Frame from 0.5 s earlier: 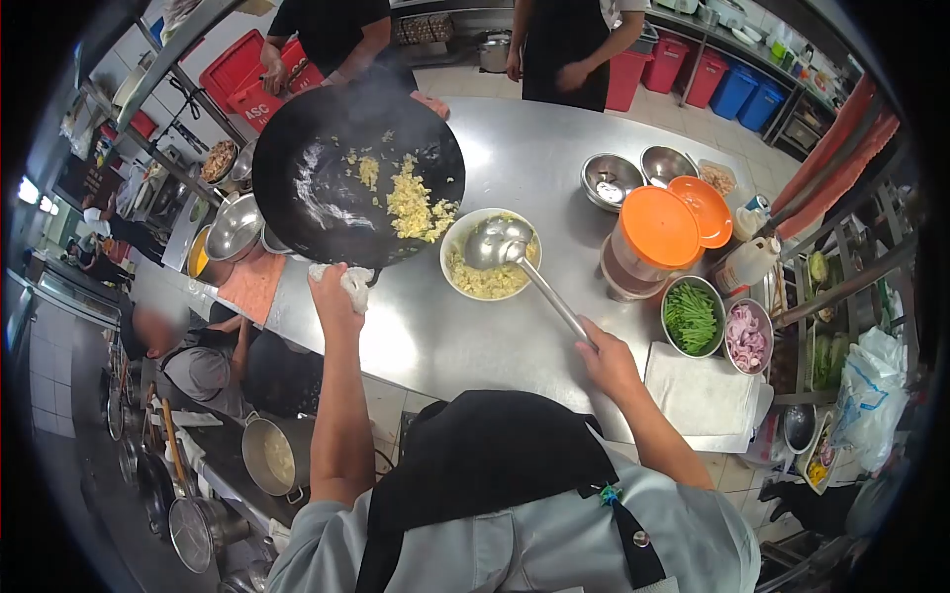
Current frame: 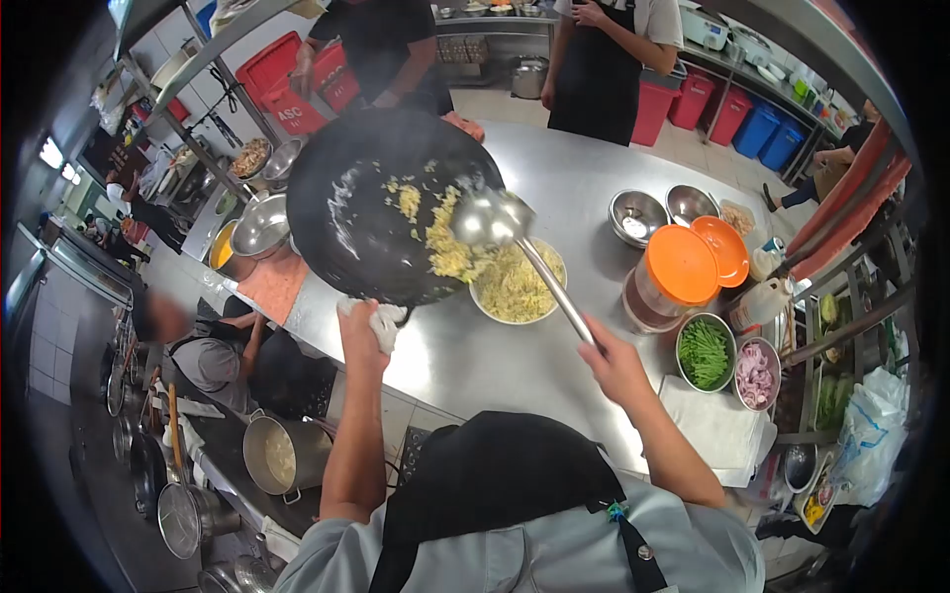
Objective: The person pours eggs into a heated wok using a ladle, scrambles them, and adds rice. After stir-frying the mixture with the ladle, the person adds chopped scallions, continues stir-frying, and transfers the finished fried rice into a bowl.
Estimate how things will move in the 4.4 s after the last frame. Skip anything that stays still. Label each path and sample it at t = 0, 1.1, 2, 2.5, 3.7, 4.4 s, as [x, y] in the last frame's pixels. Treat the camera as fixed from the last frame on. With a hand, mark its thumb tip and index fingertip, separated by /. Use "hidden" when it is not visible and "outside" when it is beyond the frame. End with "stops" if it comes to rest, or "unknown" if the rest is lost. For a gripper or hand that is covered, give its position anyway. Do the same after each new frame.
black wok: [395, 206] [386, 199] [407, 230] [391, 217] outside outside
long steel ladle: [525, 249] [552, 296] [496, 210] [544, 299] [342, 549] outside
white cloth: [380, 322] [374, 312] [381, 355] [378, 329] outside outside
egg fried rice: [457, 249] [516, 290] stops
left hand: [374, 305]/[365, 295] [366, 295]/[349, 283] [371, 338]/[361, 325] [367, 312]/[355, 303] outside outside
right hand: [581, 348]/[584, 316] [601, 373]/[603, 342] [552, 287]/[554, 257] [600, 380]/[604, 348] [405, 519]/[375, 512] [334, 591]/[345, 576]

